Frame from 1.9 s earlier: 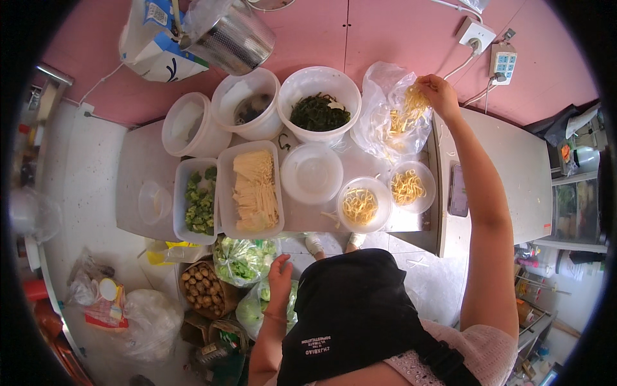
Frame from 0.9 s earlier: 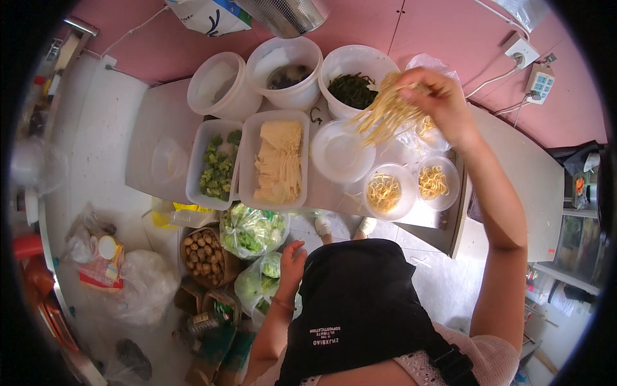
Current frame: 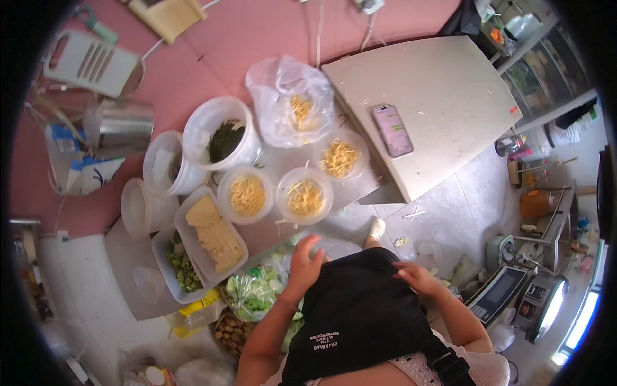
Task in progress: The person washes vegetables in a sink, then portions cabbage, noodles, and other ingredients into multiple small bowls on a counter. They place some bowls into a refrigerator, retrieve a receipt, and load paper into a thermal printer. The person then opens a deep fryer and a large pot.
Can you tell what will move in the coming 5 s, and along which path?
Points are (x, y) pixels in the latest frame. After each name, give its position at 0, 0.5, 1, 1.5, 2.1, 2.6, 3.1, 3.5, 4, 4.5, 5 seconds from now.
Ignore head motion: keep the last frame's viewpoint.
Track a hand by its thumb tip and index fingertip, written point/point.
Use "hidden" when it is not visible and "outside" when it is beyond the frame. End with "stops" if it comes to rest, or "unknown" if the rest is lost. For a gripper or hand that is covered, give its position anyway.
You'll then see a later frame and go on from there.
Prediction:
smartphone: (392, 130) (388, 129) (432, 101) (550, 103) (515, 60) (500, 52) hidden hidden hidden hidden hidden
left hand: (322, 250)/(317, 238) (400, 151)/(374, 133) (439, 115)/(414, 103) (547, 114)/(537, 96) (515, 75)/(508, 66) (481, 22)/(477, 17) outside outside outside outside outside
right hand: (400, 273)/(395, 270) (473, 249)/(472, 243) (511, 163)/(508, 157) (557, 113)/(546, 106) (520, 64)/(511, 60) (503, 54)/(498, 56) outside outside outside outside outside

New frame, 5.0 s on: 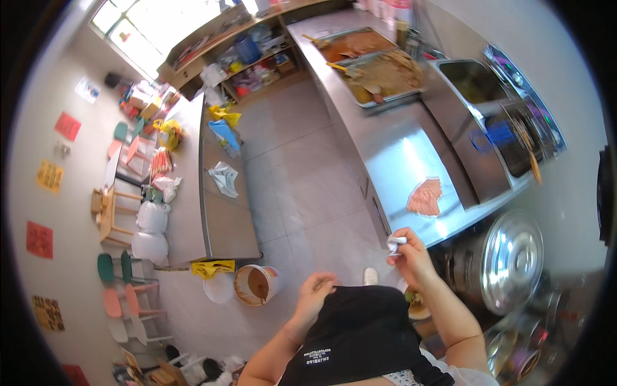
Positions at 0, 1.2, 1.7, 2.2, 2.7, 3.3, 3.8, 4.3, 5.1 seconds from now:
white thermal paper roll: hidden hidden hidden hidden (236, 46) (238, 68) (245, 105) (266, 190) (363, 362)
clear plastic wrapper: hidden hidden hidden hidden (228, 45) (238, 55) (232, 99) (274, 199) (378, 362)
left hand: (332, 284)/(332, 276) (227, 74)/(226, 73) (220, 67)/(220, 65) (227, 62)/(223, 59) (225, 48)/(222, 45) (232, 48)/(236, 48) (232, 94)/(230, 95) (291, 173)/(288, 182) (359, 361)/(380, 359)
right hand: (396, 246)/(395, 239) (265, 60)/(264, 62) (259, 82)/(258, 84) (250, 72)/(251, 74) (233, 46)/(239, 45) (233, 69)/(243, 68) (226, 106)/(233, 101) (287, 238)/(284, 218) (384, 372)/(379, 366)

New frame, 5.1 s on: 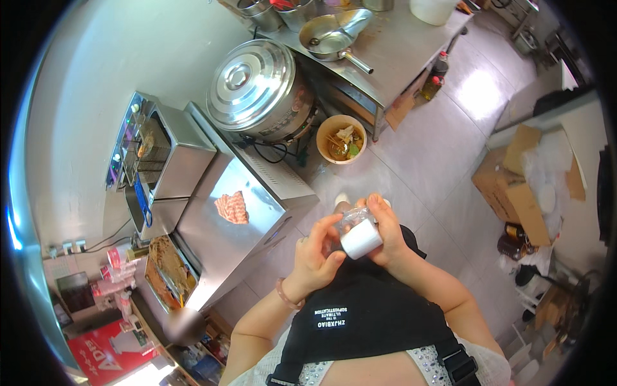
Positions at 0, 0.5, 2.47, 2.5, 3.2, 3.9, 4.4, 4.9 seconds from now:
white thermal paper roll: (361, 237) (320, 129) outside outside outside outside outside outside
clear plastic wrapper: (354, 218) (348, 103) hidden hidden hidden hidden hidden hidden
left hand: (352, 251)/(344, 224) (335, 125)/(306, 116) outside outside outside outside outside outside
right hand: (372, 194)/(367, 205) (354, 120)/(366, 127) outside outside outside outside outside outside

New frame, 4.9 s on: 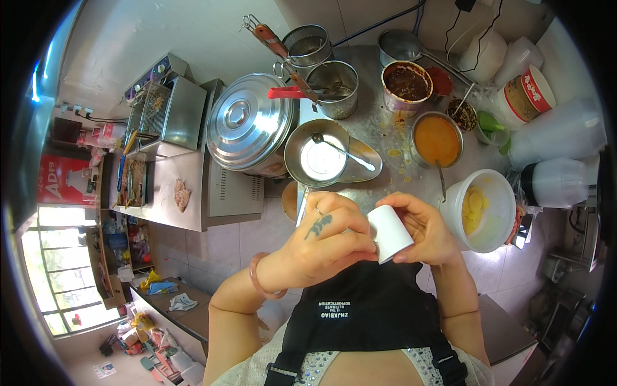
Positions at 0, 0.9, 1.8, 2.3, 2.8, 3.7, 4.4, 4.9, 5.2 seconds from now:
white thermal paper roll: (389, 234) (382, 237) (382, 244) (382, 248) (387, 228) (394, 232) (452, 108) (446, 72) (429, 56)
left hand: (366, 257)/(371, 244) (357, 265)/(376, 259) (359, 271)/(376, 264) (357, 274)/(370, 268) (359, 256)/(361, 235) (342, 234)/(357, 239) (309, 154)/(312, 152) (339, 198)/(343, 189) (414, 78)/(441, 40)
right hand: (393, 266)/(380, 202) (389, 265)/(368, 212) (389, 271)/(366, 220) (389, 278)/(372, 220) (382, 256)/(394, 202) (391, 267)/(403, 202) (463, 138)/(450, 87) (477, 77)/(439, 57) (458, 58)/(415, 45)

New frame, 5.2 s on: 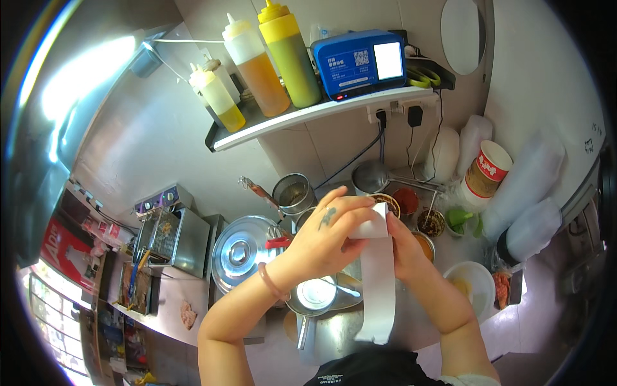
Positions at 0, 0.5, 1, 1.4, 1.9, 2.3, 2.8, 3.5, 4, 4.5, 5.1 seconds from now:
white thermal paper roll: (371, 221) (427, 129) (415, 54) (417, 71) (412, 80) (419, 82) (395, 86) (369, 78) (371, 83) (378, 111) (377, 110)
blue thermal printer: (360, 65) (360, 65) (363, 65) (370, 70) (370, 67) (379, 66) (377, 61) (378, 60) (375, 62) (375, 66) (375, 67)
left hand: (361, 242)/(373, 215) (342, 122)/(326, 98) (338, 93)/(325, 73) (330, 90)/(321, 75) (327, 86)/(324, 72) (351, 92)/(362, 56) (354, 71)/(354, 41) (367, 89)/(349, 42) (363, 83)/(351, 44) (355, 71)/(348, 38) (354, 70)/(348, 39)
right hand: (394, 211)/(365, 208) (432, 140)/(421, 133) (428, 61)/(417, 56) (428, 80)/(421, 71) (416, 94)/(418, 70) (426, 93)/(422, 79) (398, 94)/(400, 87) (376, 66)/(393, 78) (373, 69)/(381, 77) (374, 95)/(390, 87) (370, 99)/(400, 82)

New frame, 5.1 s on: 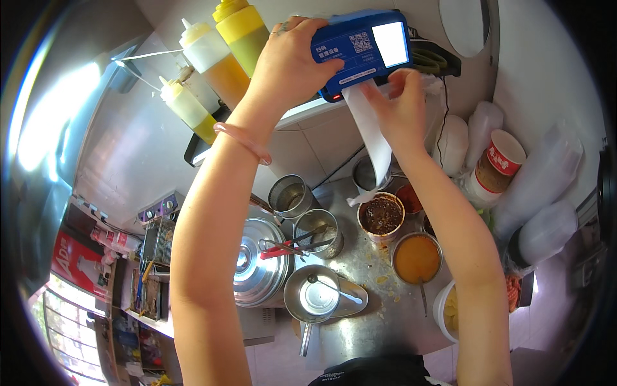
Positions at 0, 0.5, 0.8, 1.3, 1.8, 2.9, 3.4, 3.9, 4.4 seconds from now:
white thermal paper roll: (364, 108) (363, 115) (363, 115) (363, 115) (363, 115) (370, 62) (388, 159) stops
blue thermal printer: (362, 52) (359, 50) (363, 49) (361, 48) (352, 49) stops
left hand: (334, 59)/(324, 22) (336, 62)/(324, 24) (333, 60)/(322, 22) (328, 60)/(320, 24) (331, 110)/(301, 68) (347, 88)/(293, 64) (341, 108)/(297, 77) (336, 193)/(329, 173) (339, 318)/(339, 313)
right hand: (360, 91)/(395, 68) (349, 72)/(405, 40) (382, 86)/(411, 47) (373, 68)/(405, 27) (373, 105)/(359, 95) (380, 52)/(382, 21) (397, 157)/(403, 151) (414, 193)/(416, 193) (425, 219)/(425, 218)

